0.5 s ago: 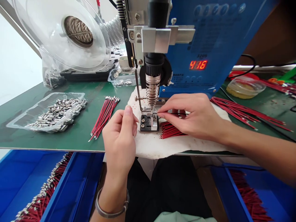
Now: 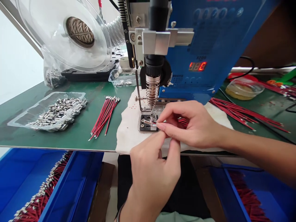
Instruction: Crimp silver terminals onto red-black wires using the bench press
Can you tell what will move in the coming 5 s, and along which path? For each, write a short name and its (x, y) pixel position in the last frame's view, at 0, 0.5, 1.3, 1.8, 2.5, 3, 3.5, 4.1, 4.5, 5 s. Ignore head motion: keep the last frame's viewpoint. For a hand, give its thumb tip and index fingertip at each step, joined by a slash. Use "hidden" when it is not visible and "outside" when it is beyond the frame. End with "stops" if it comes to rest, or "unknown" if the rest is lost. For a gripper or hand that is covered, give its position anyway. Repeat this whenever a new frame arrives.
red-black wire with silver terminal: (161, 126) (140, 137) hidden hidden hidden hidden hidden hidden hidden hidden
red-black wire: hidden hidden hidden hidden hidden hidden hidden (177, 116) (176, 111) (172, 107)
small silver terminal: hidden hidden hidden hidden hidden (123, 107) (129, 110) (136, 114) (140, 116) (141, 116)
left hand: (172, 137)/(172, 147) (137, 123)/(143, 135) (110, 100)/(105, 102) (74, 104)/(64, 107) (64, 96)/(58, 98) (123, 99)/(120, 100) (138, 109)/(135, 111) (141, 111)/(138, 114) stops
right hand: (161, 125)/(163, 129) (168, 117)/(167, 120) (175, 125)/(172, 128) (174, 133)/(172, 137) (176, 132)/(175, 137) (172, 132)/(174, 135) (169, 130)/(169, 132) (170, 119)/(170, 120) (171, 111)/(168, 114) (167, 106)/(160, 108)

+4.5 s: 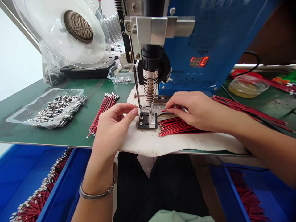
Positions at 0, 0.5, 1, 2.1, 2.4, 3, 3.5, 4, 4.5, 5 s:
red-black wire: (176, 109) (172, 104) (168, 106) (166, 106) (167, 107) (168, 106) (167, 107) (166, 107) (174, 107) (169, 110)
small silver terminal: (138, 113) (139, 113) (139, 112) (138, 113) (138, 113) (138, 112) (138, 113) (138, 113) (147, 109) (142, 108)
left hand: (139, 109)/(137, 110) (140, 109)/(138, 111) (140, 108)/(137, 112) (140, 108)/(137, 112) (139, 109)/(135, 113) (139, 109)/(136, 112) (139, 110)/(135, 112) (139, 109)/(135, 112) (147, 106)/(144, 107) (141, 108)/(143, 105)
right hand: (170, 109)/(167, 112) (166, 104)/(159, 105) (163, 104)/(155, 107) (164, 105)/(156, 109) (165, 105)/(157, 109) (165, 104)/(156, 108) (163, 105)/(156, 110) (164, 106)/(157, 110) (164, 108)/(161, 111) (158, 112)/(156, 114)

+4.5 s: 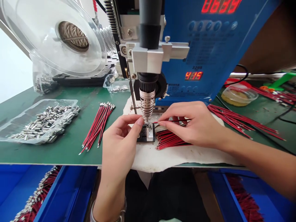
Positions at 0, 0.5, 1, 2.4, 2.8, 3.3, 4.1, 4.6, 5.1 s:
red-black wire: (171, 121) (166, 124) stops
left hand: (144, 120)/(141, 121) (138, 122)/(140, 118) (142, 124)/(141, 125) stops
right hand: (162, 122)/(159, 125) (156, 126)/(154, 128) (155, 126)/(155, 128) stops

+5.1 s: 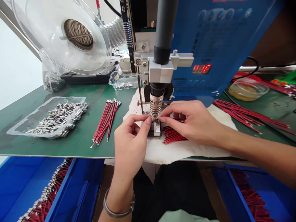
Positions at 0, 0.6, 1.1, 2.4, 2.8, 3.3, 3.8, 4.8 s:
red-black wire: (174, 119) (174, 119) (174, 120) (174, 120) (175, 120) (175, 120) (175, 120) (111, 129)
small silver terminal: (153, 119) (153, 119) (153, 120) (151, 121) (152, 121) (152, 121) (152, 121) (103, 99)
left hand: (152, 119)/(150, 121) (151, 119)/(150, 122) (151, 119)/(150, 121) (144, 115)/(145, 123) (143, 114)/(145, 126) (142, 115)/(146, 130) (142, 116)/(146, 130) (113, 120)/(109, 128)
right hand: (161, 119)/(160, 121) (161, 119)/(160, 122) (164, 122)/(161, 124) (165, 121)/(160, 126) (166, 122)/(160, 125) (165, 124)/(160, 124) (166, 122)/(163, 124) (176, 125)/(173, 128)

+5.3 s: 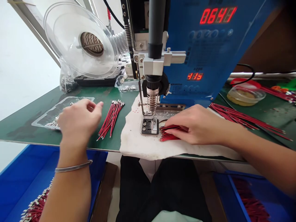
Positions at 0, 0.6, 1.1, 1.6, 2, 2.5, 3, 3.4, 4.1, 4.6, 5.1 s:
small silver terminal: hidden hidden hidden (120, 109) (140, 110) (149, 116) (150, 117) stops
left hand: (105, 103)/(97, 112) (86, 116)/(76, 117) (83, 116)/(76, 117) (120, 111)/(117, 109) (138, 111)/(141, 110) (146, 115)/(142, 118) (147, 118)/(147, 116) (150, 118)/(149, 116) (149, 117)/(147, 115) (150, 118)/(148, 118) (150, 118)/(148, 118)
right hand: (170, 131)/(165, 132) (174, 129)/(171, 131) (173, 138)/(172, 140) (171, 138)/(170, 139) (171, 135)/(168, 138) (168, 122)/(166, 123) (161, 119)/(160, 119) (159, 121)/(160, 121) (160, 120)/(161, 122) (159, 120)/(160, 121) (158, 119)/(160, 121)

